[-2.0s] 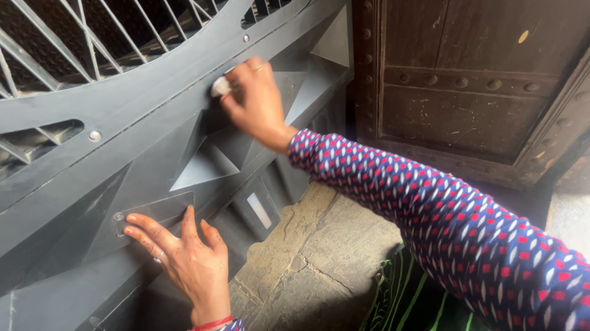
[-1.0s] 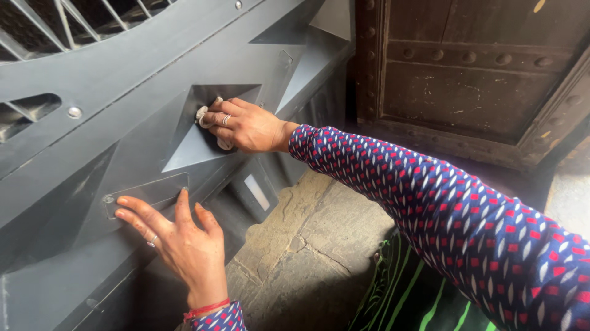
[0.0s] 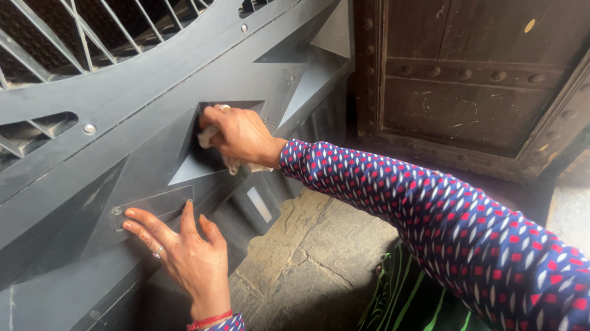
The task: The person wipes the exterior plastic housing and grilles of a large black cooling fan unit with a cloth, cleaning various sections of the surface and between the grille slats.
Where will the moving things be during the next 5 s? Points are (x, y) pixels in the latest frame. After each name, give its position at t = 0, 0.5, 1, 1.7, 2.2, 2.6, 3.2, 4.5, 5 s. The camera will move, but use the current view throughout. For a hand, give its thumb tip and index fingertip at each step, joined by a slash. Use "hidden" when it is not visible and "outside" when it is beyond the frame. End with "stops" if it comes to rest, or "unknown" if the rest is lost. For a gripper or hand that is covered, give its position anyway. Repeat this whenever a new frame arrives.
small off-white cleaning cloth: (212, 140) (194, 150) (214, 174) (199, 144) (227, 190) (216, 169) (225, 140) (285, 56) (317, 34)
left hand: (200, 220)/(190, 204) (197, 219)/(185, 204) (198, 219)/(188, 204) (195, 219)/(185, 205) (206, 206)/(191, 191) (223, 171)/(209, 165) (229, 133)/(226, 129) (128, 111)/(114, 76) (109, 113)/(93, 69)
right hand: (217, 144)/(211, 132) (216, 171)/(193, 158) (223, 167)/(215, 158) (223, 161)/(208, 148) (235, 184)/(215, 182) (227, 169)/(209, 154) (248, 156)/(224, 125) (292, 60)/(289, 41) (296, 47)/(318, 24)

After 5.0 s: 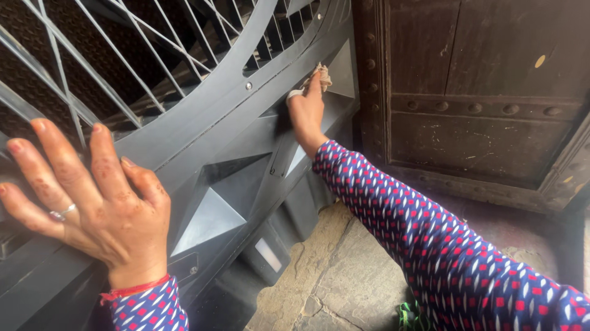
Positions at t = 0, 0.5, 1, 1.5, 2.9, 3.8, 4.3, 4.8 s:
small off-white cleaning cloth: (315, 81) (256, 102) (195, 136) (304, 46) (262, 95) (293, 59) (252, 97) (260, 89)
left hand: (116, 183)/(102, 144) (110, 183)/(104, 150) (113, 183)/(112, 156) (113, 184)/(116, 156) (119, 180)/(125, 157) (112, 180)/(121, 159) (115, 180)/(123, 158) (125, 182)/(133, 161)
right hand: (296, 95)/(316, 72) (240, 148)/(246, 102) (227, 161)/(199, 152) (304, 88)/(296, 56) (271, 88)/(255, 51) (305, 57)/(284, 42) (239, 96)/(247, 77) (243, 81)/(242, 86)

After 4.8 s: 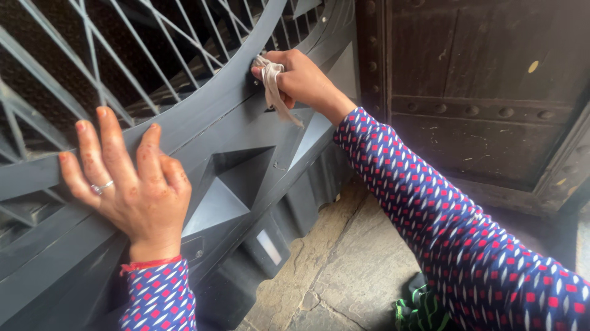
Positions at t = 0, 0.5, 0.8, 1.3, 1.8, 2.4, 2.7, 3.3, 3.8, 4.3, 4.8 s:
small off-white cleaning cloth: (273, 81) (317, 51) (293, 39) (286, 67) (292, 53) (267, 104) (215, 159) (287, 104) (304, 99) (311, 121) (279, 67)
left hand: (144, 162)/(152, 142) (138, 161)/(148, 142) (142, 157)/(149, 141) (147, 154)/(154, 134) (142, 157)/(151, 138) (138, 160)/(145, 140) (155, 154)/(153, 136) (91, 155)/(55, 113) (97, 155)/(81, 124) (89, 170)/(93, 138) (93, 171)/(98, 140)
right hand: (258, 72)/(256, 77) (322, 49)/(303, 45) (287, 36)/(291, 19) (269, 53)/(282, 44) (284, 47)/(283, 56) (243, 126)/(269, 84) (197, 212)/(184, 174) (260, 106)/(279, 59) (297, 73)/(304, 68) (291, 116)/(294, 124) (281, 60)/(275, 58)

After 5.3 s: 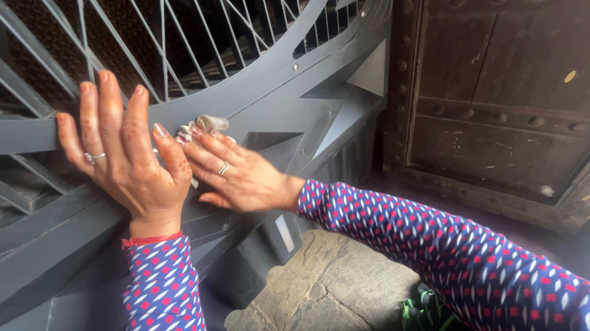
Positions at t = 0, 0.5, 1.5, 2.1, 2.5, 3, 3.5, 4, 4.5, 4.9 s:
small off-white cleaning cloth: (205, 131) (284, 70) (174, 128) (102, 142) (114, 113) (167, 172) (57, 196) (89, 181) (91, 178) (97, 182)
left hand: (151, 122)/(143, 92) (150, 122)/(144, 92) (192, 153)/(192, 117) (117, 155)/(93, 121) (144, 149)/(135, 104) (168, 203)/(173, 170) (78, 208)/(44, 184) (116, 179)/(71, 168) (113, 174)/(100, 196) (108, 180)/(102, 191)
right hand: (206, 196)/(186, 153) (269, 128)/(275, 71) (196, 128)/(192, 96) (243, 90)/(244, 61) (237, 102)/(236, 76) (239, 100)/(231, 73) (241, 100)/(240, 81) (239, 97)/(236, 77) (238, 99)/(234, 75) (241, 104)/(235, 76)

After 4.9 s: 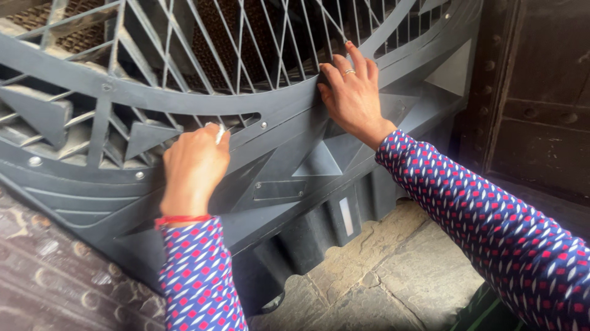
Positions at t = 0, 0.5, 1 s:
small off-white cleaning cloth: (218, 132) (217, 103) (237, 139)
left hand: (226, 131)/(218, 141) (228, 114)/(220, 100) (251, 143)/(225, 121)

